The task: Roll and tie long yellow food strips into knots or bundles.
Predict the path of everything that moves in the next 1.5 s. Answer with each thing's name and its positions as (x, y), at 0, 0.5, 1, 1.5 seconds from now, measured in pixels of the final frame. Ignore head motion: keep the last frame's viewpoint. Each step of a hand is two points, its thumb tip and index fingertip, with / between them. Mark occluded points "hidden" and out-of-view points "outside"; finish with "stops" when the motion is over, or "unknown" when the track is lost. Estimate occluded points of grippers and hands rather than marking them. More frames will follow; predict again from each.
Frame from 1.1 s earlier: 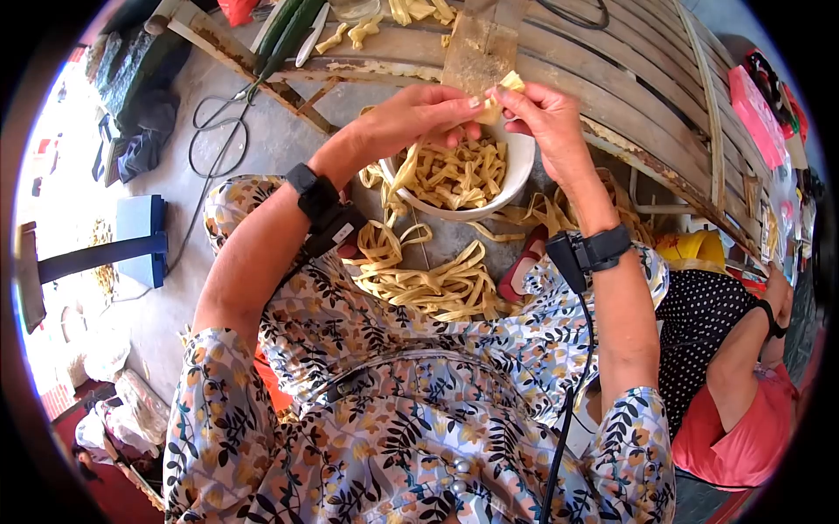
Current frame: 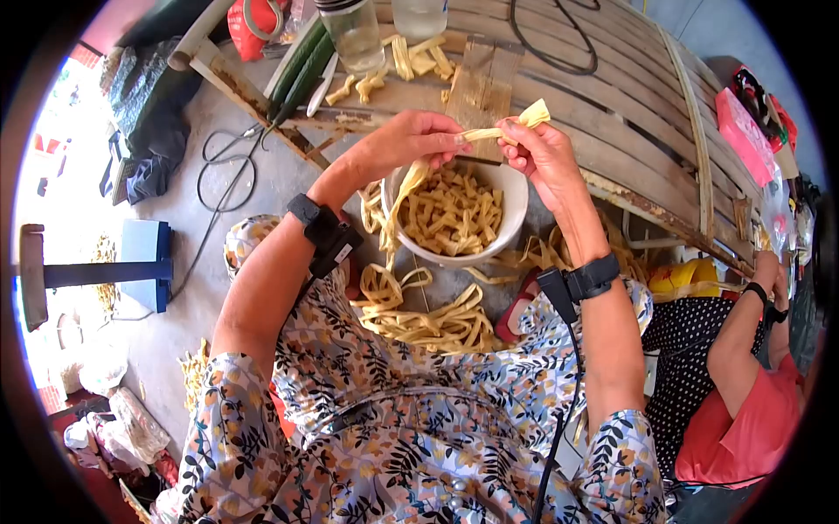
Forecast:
long yellow food strip: (412, 179) (404, 141) (402, 147) (418, 164)
small yellow food knot: (524, 121) (542, 71) (539, 73) (478, 171)
left hand: (460, 139)/(466, 149) (472, 71)/(470, 75) (474, 69)/(471, 72) (446, 100)/(465, 107)
right hand: (509, 123)/(500, 124) (523, 67)/(518, 69) (520, 68)/(518, 71) (487, 163)/(489, 155)

